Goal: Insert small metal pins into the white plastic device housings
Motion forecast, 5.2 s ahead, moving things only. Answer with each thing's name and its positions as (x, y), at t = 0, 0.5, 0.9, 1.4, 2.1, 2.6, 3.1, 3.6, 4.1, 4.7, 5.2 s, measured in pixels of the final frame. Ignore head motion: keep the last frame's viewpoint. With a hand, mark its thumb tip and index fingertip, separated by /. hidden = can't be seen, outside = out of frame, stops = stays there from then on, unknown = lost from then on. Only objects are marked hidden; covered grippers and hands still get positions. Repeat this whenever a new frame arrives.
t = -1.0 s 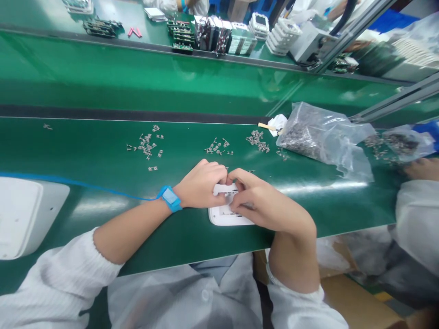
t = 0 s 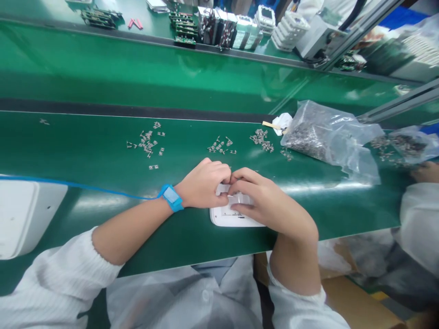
white plastic device housing: (236, 207) (238, 208) (236, 207) (241, 206) (100, 216) (52, 205) stops
left hand: (224, 193)/(221, 188) (226, 193)/(222, 188) (225, 191)/(222, 188) (222, 193)/(219, 186) (64, 228)/(27, 221) (118, 186)/(118, 174) (140, 165)/(141, 155) (149, 167)/(152, 162) (226, 150)/(225, 152) (225, 155)/(222, 152) (231, 162)/(224, 152)
right hand: (237, 202)/(229, 198) (237, 202)/(231, 194) (237, 194)/(227, 195) (239, 199)/(225, 190) (229, 153)/(225, 155) (237, 151)/(232, 153) (231, 146)/(227, 148) (231, 145)/(227, 147) (232, 156)/(224, 148) (238, 153)/(225, 156) (233, 155)/(224, 156)

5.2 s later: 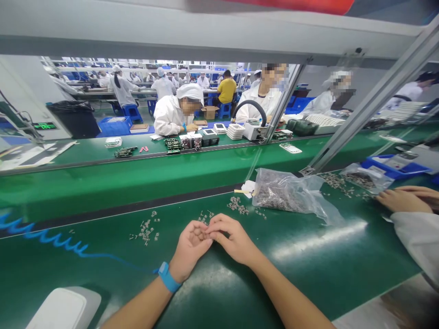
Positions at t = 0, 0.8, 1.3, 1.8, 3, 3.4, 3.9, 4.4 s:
right hand: (211, 232)/(204, 235) (212, 230)/(203, 232) (210, 236)/(202, 233) (213, 234)/(205, 232) (206, 244)/(204, 245) (208, 240)/(207, 244) (210, 231)/(213, 237) (213, 226)/(212, 234)

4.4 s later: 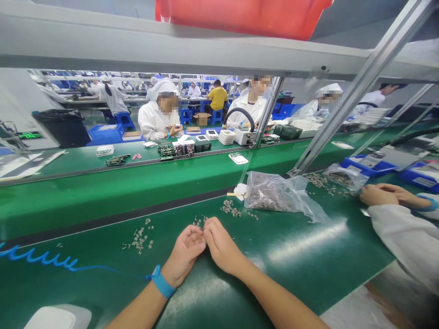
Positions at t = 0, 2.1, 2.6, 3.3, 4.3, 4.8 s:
left hand: (206, 243)/(200, 235) (197, 229)/(192, 226) (203, 234)/(196, 227) (202, 235)/(197, 232) (203, 236)/(196, 234) (202, 236)/(195, 235)
right hand: (207, 230)/(206, 237) (200, 232)/(197, 229) (205, 230)/(201, 233) (209, 232)/(203, 238) (210, 233)/(205, 240) (207, 233)/(203, 236)

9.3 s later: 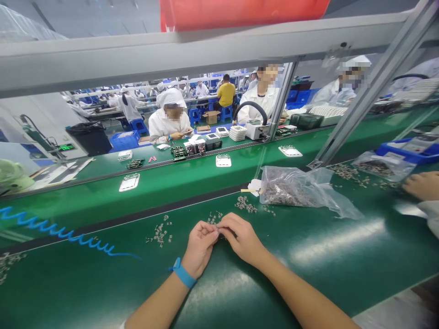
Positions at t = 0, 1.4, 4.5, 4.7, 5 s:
left hand: (218, 233)/(211, 233) (219, 232)/(212, 231) (226, 241)/(222, 235) (220, 254)/(215, 243) (144, 322)/(143, 315)

